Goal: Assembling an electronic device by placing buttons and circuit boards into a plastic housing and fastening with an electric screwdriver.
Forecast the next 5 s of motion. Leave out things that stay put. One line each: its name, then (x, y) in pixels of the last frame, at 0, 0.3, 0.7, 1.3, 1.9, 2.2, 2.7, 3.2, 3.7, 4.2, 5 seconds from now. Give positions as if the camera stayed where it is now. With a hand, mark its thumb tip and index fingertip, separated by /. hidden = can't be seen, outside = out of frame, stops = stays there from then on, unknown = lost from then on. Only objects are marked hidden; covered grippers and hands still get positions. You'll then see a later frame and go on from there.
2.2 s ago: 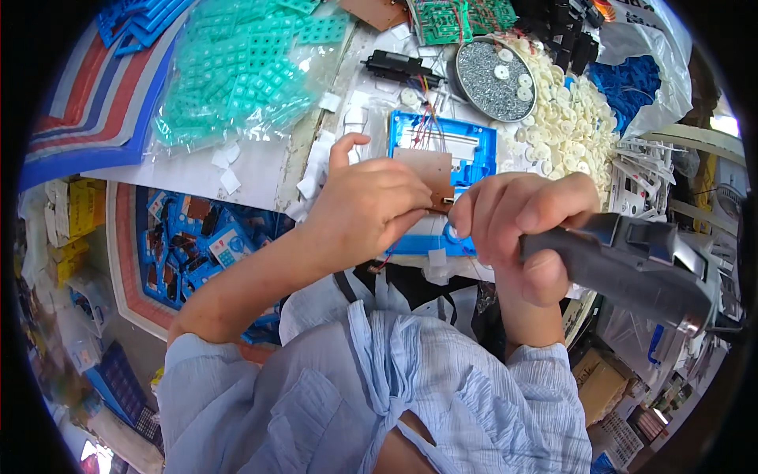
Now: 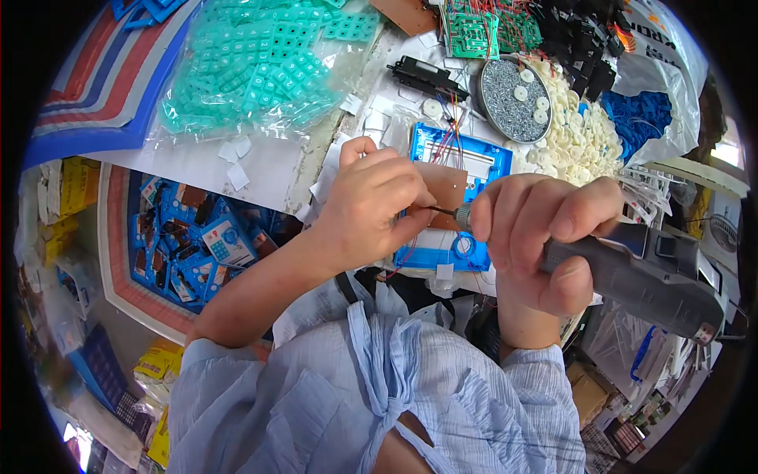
dark grey electric screwdriver: (616, 270) (621, 273) (593, 218) (639, 204) (676, 200) stops
left hand: (423, 214)/(423, 208) (422, 212)/(427, 203) (409, 244)/(416, 222) (413, 273)/(413, 245) (422, 236)/(430, 230) (413, 221)/(422, 213) (422, 232)/(417, 228) (428, 232)/(425, 225) (417, 234)/(414, 232) (408, 231)/(410, 226) (422, 234)/(421, 233)
right hand: (576, 291)/(569, 222) (574, 292)/(570, 221) (512, 197)/(503, 158) (589, 185)/(585, 131) (468, 226)/(456, 202) (434, 223)/(422, 205) (440, 218)/(440, 203) (448, 223)/(448, 211) (445, 223)/(444, 210) (445, 223)/(444, 210) (450, 232)/(449, 221)

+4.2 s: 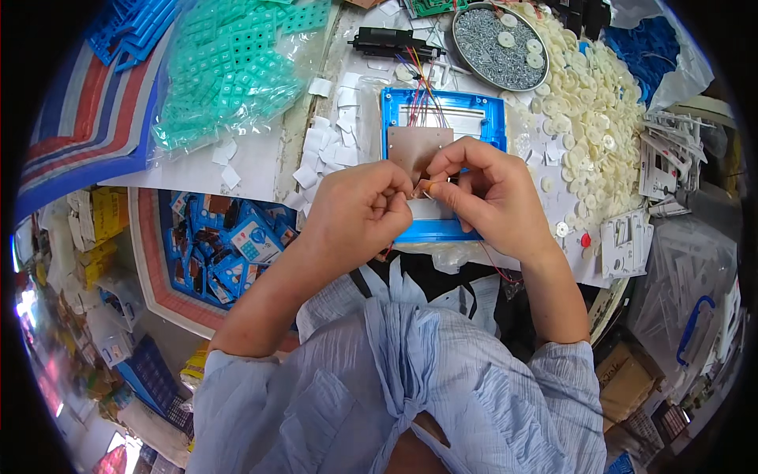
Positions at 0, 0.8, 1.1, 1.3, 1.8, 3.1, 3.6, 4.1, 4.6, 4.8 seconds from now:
small copper-coloured square piece: (424, 186) (427, 195) (435, 200) (435, 200) (436, 203) (443, 197) (434, 207) (426, 217) (416, 213) (415, 210)
left hand: (401, 204)/(402, 198) (413, 205)/(412, 204) (422, 202)/(423, 195) (424, 210)/(424, 197) (422, 209)/(421, 200) (428, 207)/(425, 196) (393, 221)/(407, 215) (405, 218)/(407, 217) (389, 231)/(407, 225) (382, 233)/(402, 219)
right hand: (438, 191)/(434, 176) (442, 199)/(437, 186) (446, 213)/(442, 188) (449, 212)/(440, 187) (444, 213)/(439, 187) (459, 207)/(453, 199) (447, 234)/(446, 221) (437, 223)/(423, 237) (422, 207)/(438, 213) (420, 205)/(436, 210)

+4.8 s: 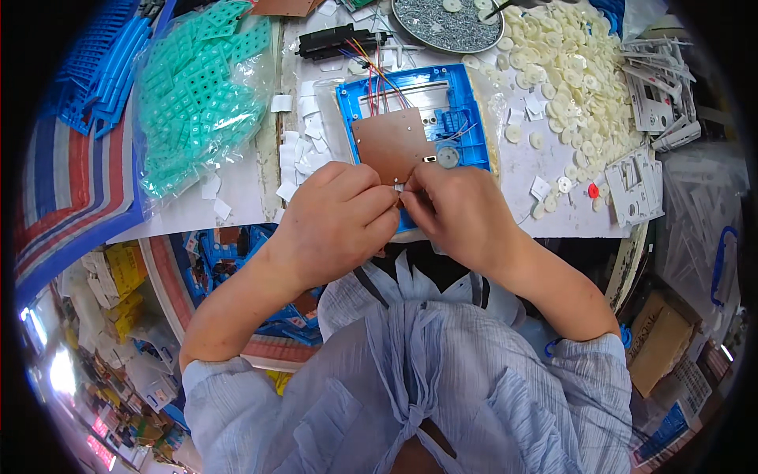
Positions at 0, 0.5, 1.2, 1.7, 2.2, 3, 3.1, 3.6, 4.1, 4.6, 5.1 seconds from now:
red wire with tiny end board: (382, 246) (382, 246) (382, 246) (351, 185) (371, 188) (428, 189) (426, 192) (430, 198) (458, 219) (466, 213) (467, 207)
left hand: (374, 229)/(389, 211) (371, 224)/(390, 208) (336, 234)/(325, 220) (330, 182)/(334, 203) (354, 178)/(375, 189) (379, 222)/(397, 194) (377, 224)/(399, 196) (370, 219)/(396, 192) (453, 193)/(470, 184) (452, 217)/(471, 196) (442, 227)/(462, 213)
right hand: (405, 192)/(424, 194) (422, 202)/(435, 195) (429, 244)/(417, 201) (430, 237)/(399, 188) (440, 239)/(419, 200) (456, 181)/(451, 167) (459, 184)/(457, 174) (481, 222)/(475, 207) (469, 241)/(473, 229) (490, 219)/(487, 208) (483, 215)/(479, 200)

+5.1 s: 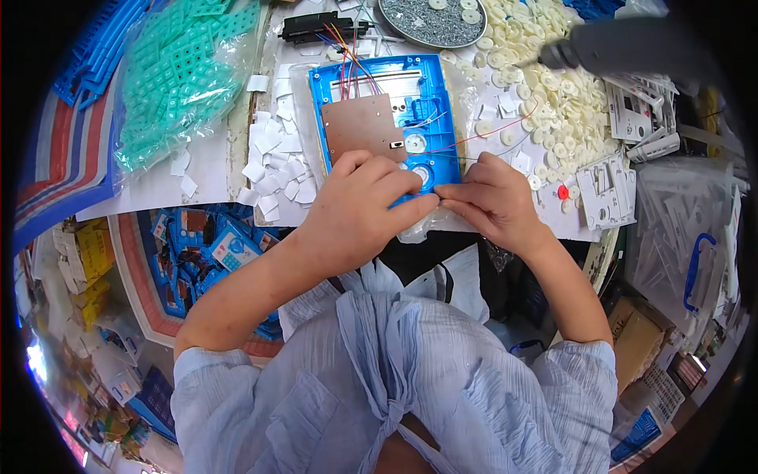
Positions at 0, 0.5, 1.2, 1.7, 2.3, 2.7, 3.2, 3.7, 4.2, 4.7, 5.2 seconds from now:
red wire with tiny end board: (431, 196) (441, 194) (415, 191) (392, 190) stops
bundle of multicoloured wires with connector: (351, 68) (351, 68) (351, 68) (355, 84) (356, 72) (370, 96) (389, 96) (395, 97) (396, 102) (394, 106) (404, 100)
left hand: (405, 216)/(426, 202) (403, 222)/(435, 200) (393, 182)/(410, 168) (359, 120)/(363, 95) (362, 74)/(349, 59) (357, 71)/(353, 60) (382, 93)/(385, 82) (386, 89)/(385, 79) (395, 88)/(389, 82) (391, 88)/(389, 82) (395, 118)/(396, 113)
right hand: (448, 206)/(444, 191) (453, 196)/(446, 188) (376, 77)/(397, 70) (382, 141)/(381, 131) (380, 44)/(369, 37) (412, 116)/(412, 111) (421, 124)/(413, 116) (419, 119)/(417, 110) (418, 115)/(419, 106) (417, 143)/(416, 134) (419, 114)/(421, 105)

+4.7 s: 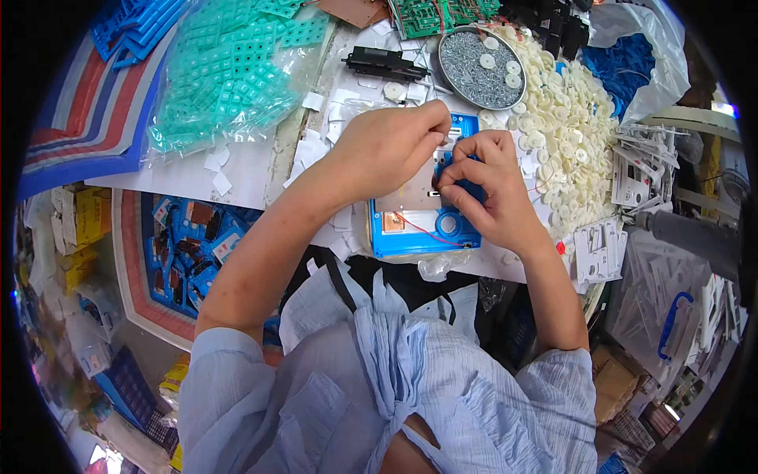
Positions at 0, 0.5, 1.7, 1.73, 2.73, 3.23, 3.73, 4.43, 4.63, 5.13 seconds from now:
bundle of multicoloured wires with connector: (441, 158) (450, 153) hidden hidden hidden (401, 143) (409, 146) (419, 141) (422, 148) (416, 147)
left hand: (437, 138)/(435, 131) (436, 167)/(436, 161) (424, 163)/(431, 151) (424, 165)/(432, 152) (425, 146)/(427, 136) (367, 139)/(369, 130) (405, 113)/(397, 107) (410, 148)/(409, 140) (411, 154)/(413, 150) (403, 155)/(407, 149)
right hand: (449, 192)/(451, 184) (455, 165)/(459, 158) (457, 191)/(449, 166) (456, 192)/(448, 166) (452, 195)/(444, 152) (461, 206)/(451, 166) (451, 208)/(445, 168) (438, 171)/(436, 135) (435, 197)/(429, 134) (529, 170)/(536, 129)

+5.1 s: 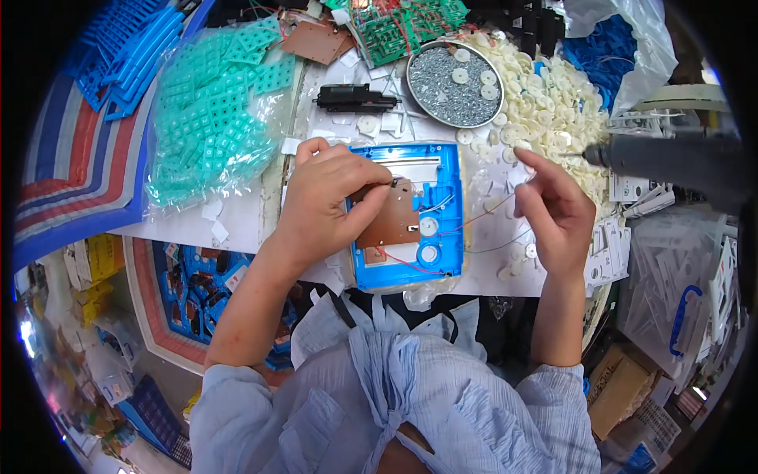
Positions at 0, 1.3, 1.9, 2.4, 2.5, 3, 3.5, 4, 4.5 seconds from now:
dark grey electric screwdriver: (669, 158) (669, 158) (690, 185) (691, 198) stops
black plastic module: (354, 98) (354, 98) (354, 98) (354, 98) (354, 98) (354, 98) (357, 98) (424, 130) (440, 206)
bundle of multicoloured wires with connector: (394, 181) (403, 186) (408, 184) (402, 183) (402, 182) (389, 175) (380, 176) (379, 177) (374, 178)
left hand: (382, 191)/(384, 185) (392, 197)/(396, 188) (395, 190)/(395, 184) (391, 190)/(391, 183) (393, 187)/(393, 182) (366, 171)/(368, 162) (357, 174)/(356, 167) (353, 178)/(352, 169) (351, 178)/(350, 171)
right hand: (511, 190)/(515, 145) (460, 229)/(459, 192) (650, 180)/(689, 146) (683, 235)/(726, 234) (681, 306)/(726, 307) (500, 186)/(498, 169) (375, 106)/(361, 73) (434, 118)/(430, 95) (460, 166)/(441, 182)

